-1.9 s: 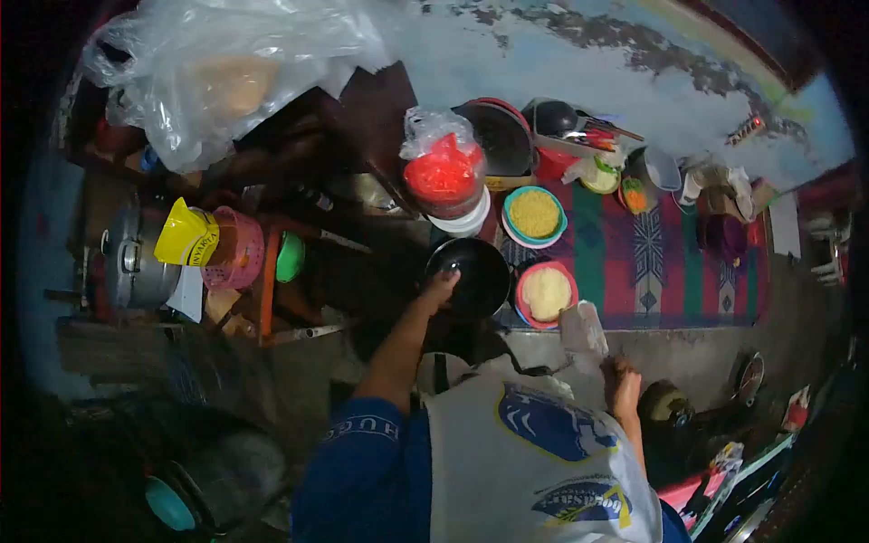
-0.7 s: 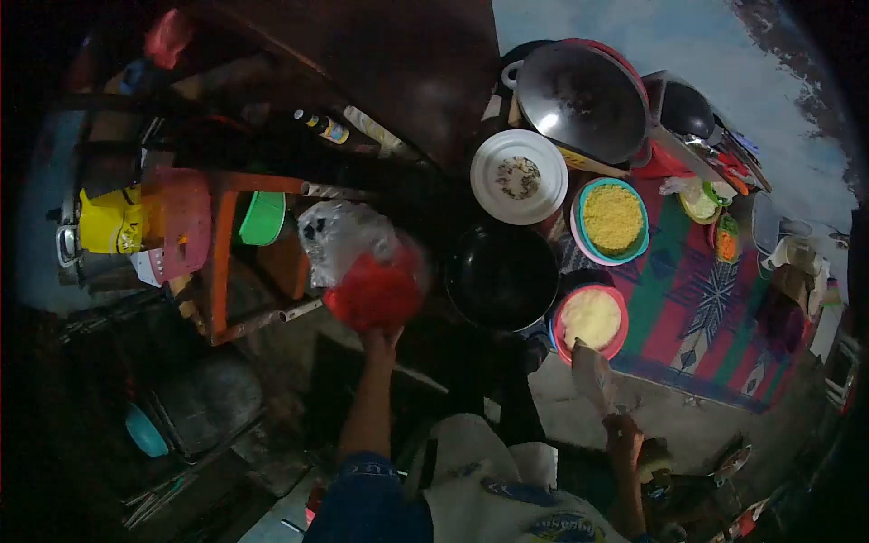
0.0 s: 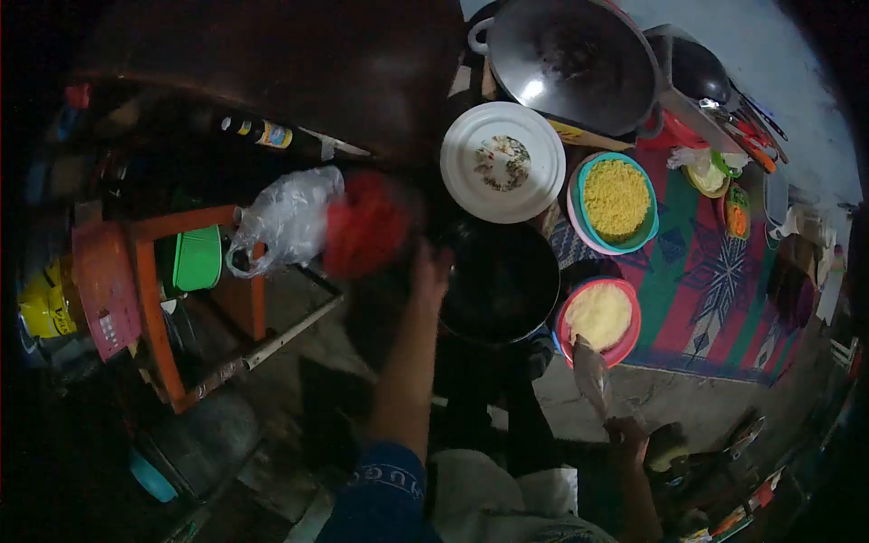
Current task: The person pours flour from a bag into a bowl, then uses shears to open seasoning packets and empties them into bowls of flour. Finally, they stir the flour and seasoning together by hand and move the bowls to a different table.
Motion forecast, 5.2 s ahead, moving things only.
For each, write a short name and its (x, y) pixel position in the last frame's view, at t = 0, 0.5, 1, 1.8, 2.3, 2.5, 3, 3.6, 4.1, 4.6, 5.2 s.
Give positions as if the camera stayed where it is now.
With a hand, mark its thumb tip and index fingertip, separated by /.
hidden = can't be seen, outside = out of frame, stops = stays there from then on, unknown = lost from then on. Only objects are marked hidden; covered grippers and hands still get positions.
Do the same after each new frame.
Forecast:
white plate with floral print: (502, 162) (505, 164) (498, 96) (488, 164) (495, 160) (495, 161) (498, 168) stops
small clear plastic bag: (592, 379) (588, 379) (605, 323) (553, 219) hidden hidden hidden hidden hidden hidden hidden
left hand: (421, 238)/(431, 237) (484, 205)/(491, 215) (447, 122)/(452, 118) (455, 228)/(454, 204) (499, 208)/(485, 203) (492, 207)/(461, 207) (506, 318)/(483, 283) (526, 493)/(520, 466) (659, 506)/(656, 489) (680, 504)/(678, 493) (724, 524)/(722, 518)
right hand: (612, 428)/(610, 426) (610, 427)/(613, 424) (622, 363)/(621, 361) (560, 265)/(560, 253) (570, 388)/(568, 385) (567, 388)/(566, 384) (543, 466)/(544, 451) (501, 535)/(506, 522) outside outside outside

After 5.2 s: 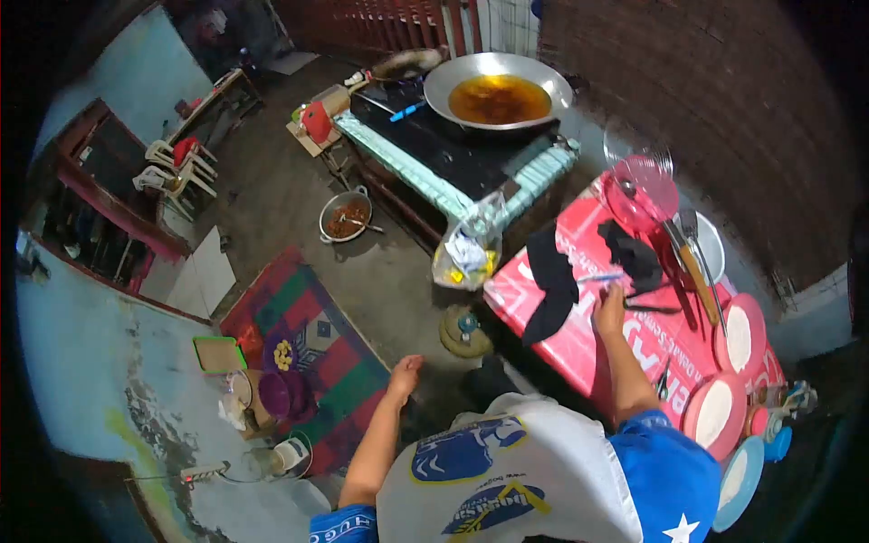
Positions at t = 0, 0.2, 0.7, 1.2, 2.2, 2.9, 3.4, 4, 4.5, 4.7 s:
blue and white wrapper: (599, 278) (600, 273) (568, 245) hidden hidden hidden hidden hidden hidden hidden
black tongs: (652, 301) (652, 301) (652, 301) (652, 301) (657, 300) (717, 312) (715, 301) stops
black-handled scissors: (663, 381) (663, 381) (663, 381) (663, 381) (663, 381) (660, 382) (658, 383) (731, 432) (790, 423) (790, 412)
left hand: (422, 365)/(424, 367) (431, 300)/(433, 298) (447, 272)/(447, 263) (433, 273)/(443, 254) (542, 299)/(560, 272) (573, 306)/(581, 283) (573, 305)/(579, 285) (572, 307)/(577, 288) (642, 314)/(641, 292) (684, 375)/(690, 354)
right hand: (603, 297)/(609, 281) (598, 293)/(600, 268) (566, 240)/(567, 242) (452, 250)/(454, 250) (627, 293)/(660, 302) (697, 320)/(715, 313) (648, 379)/(672, 377) (738, 430)/(732, 427) (794, 419)/(791, 420) (795, 409)/(790, 412)

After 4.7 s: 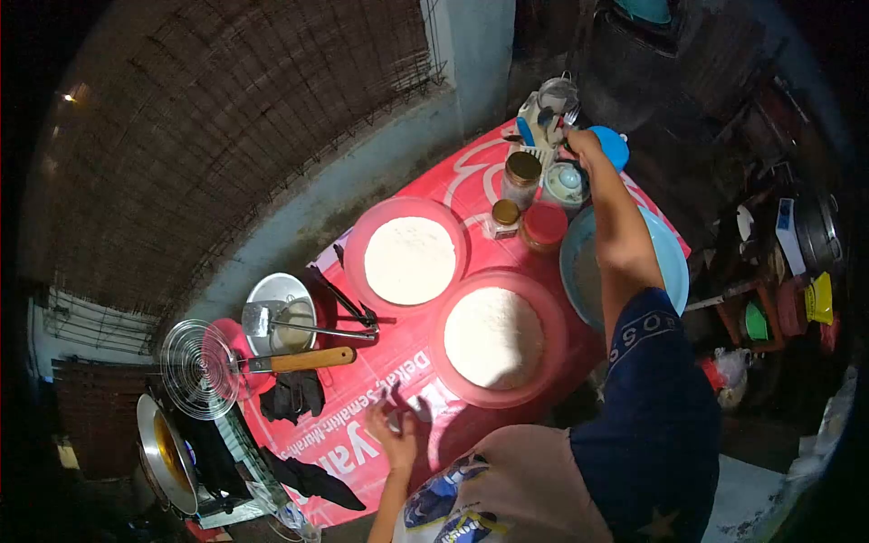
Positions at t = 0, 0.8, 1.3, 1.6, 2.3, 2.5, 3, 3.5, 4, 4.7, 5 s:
clear plastic tub of sachets: hidden hidden hidden hidden hidden hidden hidden hidden hidden (681, 198) (664, 204)
left hand: (406, 415)/(380, 404) (486, 409)/(485, 402) (580, 469)/(591, 460) (671, 411)/(674, 401) (712, 286)/(714, 284) (724, 273)/(724, 270) (729, 242)/(726, 238) (697, 282)/(694, 278) (717, 299)/(707, 296) (710, 304)/(702, 303) (705, 258)/(698, 258)
right hand: (558, 129)/(559, 136) (568, 442)/(564, 436) (623, 449)/(621, 441) (707, 400)/(709, 393) (827, 287)/(827, 286) unknown

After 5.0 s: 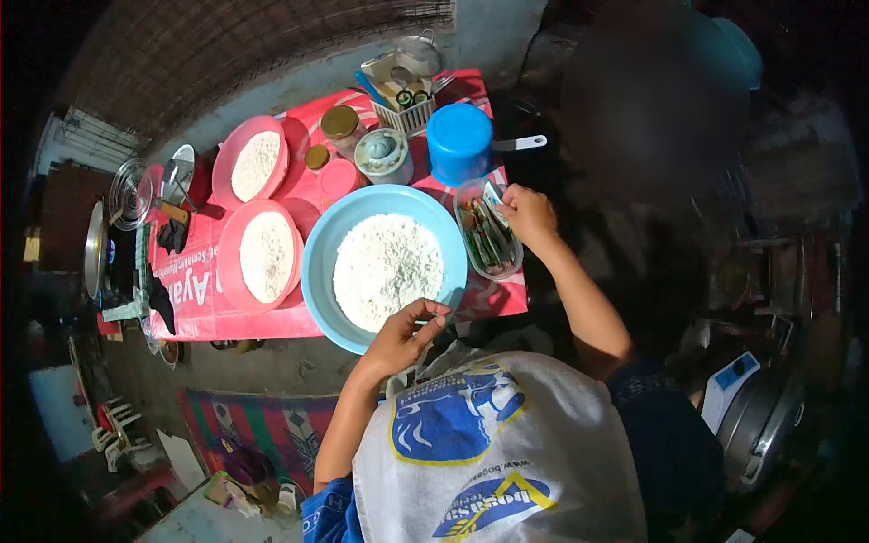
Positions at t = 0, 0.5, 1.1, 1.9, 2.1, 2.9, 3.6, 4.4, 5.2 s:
white and green seasoning sachet: (494, 204) (492, 203) (494, 211) (324, 263) (266, 275) (264, 267) (274, 261) (255, 274) (217, 299)
white and green seasoning sachet: hidden hidden hidden hidden hidden (500, 203) (500, 203) (500, 203) (518, 223)
left hand: (442, 321)/(445, 315) (459, 305)/(460, 299) (449, 318)/(450, 308) (312, 303)/(313, 293) (251, 310)/(255, 305) (237, 300)/(217, 286) (264, 305)/(228, 284) (233, 280)/(238, 274) (222, 292)/(218, 287)
right hand: (499, 207)/(509, 203) (500, 199)/(501, 195) (512, 221)/(508, 214) (302, 260)/(306, 259) (258, 265)/(260, 257) (263, 263)/(262, 262) (271, 268)/(266, 267) (332, 247)/(322, 233) (515, 227)/(518, 230)

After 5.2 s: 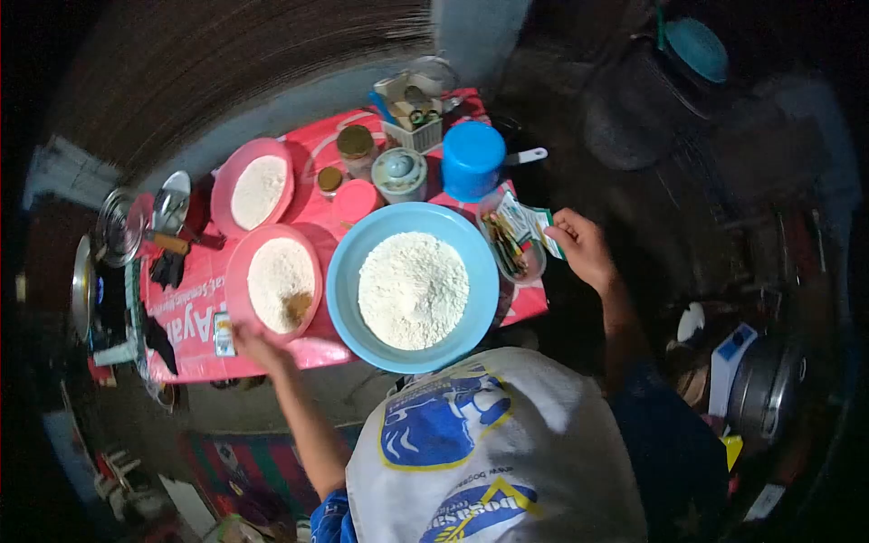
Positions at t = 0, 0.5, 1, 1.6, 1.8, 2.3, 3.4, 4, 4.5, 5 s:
black-handled scissors: (422, 115) (422, 115) (418, 107) (456, 141) (446, 239) (422, 334) (307, 366) (282, 354) (296, 352) (296, 352)
white and green seasoning sachet: (543, 229) (420, 279) (379, 314) (382, 325) (382, 339) (400, 367) (310, 390) (236, 341) (230, 370) (260, 313)
left hand: (240, 325)/(232, 320) (409, 285)/(412, 279) (341, 328)/(358, 314) (344, 338)/(340, 328) (364, 358)/(346, 337) (393, 393)/(372, 374) (293, 411)/(273, 391) (216, 337)/(207, 334) (203, 348)/(200, 347) (236, 332)/(246, 322)
right hand: (549, 232)/(551, 234) (437, 181)/(437, 174) (421, 114)/(422, 107) (462, 129)/(449, 137) (445, 252)/(415, 232) (466, 340)/(421, 331) (311, 377)/(295, 372) (281, 363)/(278, 360) (208, 355)/(191, 360) (259, 314)/(253, 303)

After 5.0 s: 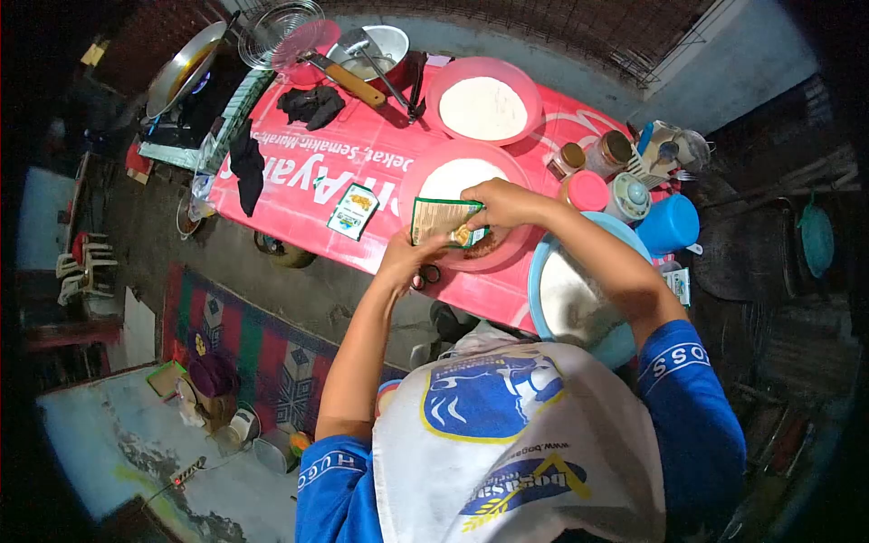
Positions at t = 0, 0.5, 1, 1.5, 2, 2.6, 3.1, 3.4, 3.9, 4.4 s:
white and green seasoning sachet: (447, 223) (468, 224) (469, 224) (469, 224) (464, 223) (468, 228) (474, 226) (461, 219) (472, 232) (473, 228)
left hand: (442, 231)/(444, 224) (465, 236)/(459, 222) (453, 234)/(450, 224) (464, 233)/(460, 226) (465, 229)/(461, 220) (451, 238)/(455, 222) (455, 235)/(461, 220) (458, 236)/(463, 221) (451, 243)/(457, 232) (458, 241)/(463, 229)
right hand: (473, 229)/(470, 212) (486, 223)/(479, 216) (482, 231)/(479, 220) (484, 227)/(484, 221) (486, 226)/(483, 221) (493, 228)/(485, 222) (495, 229)/(483, 213) (515, 236)/(519, 212) (552, 270)/(556, 256) (528, 254)/(527, 242)

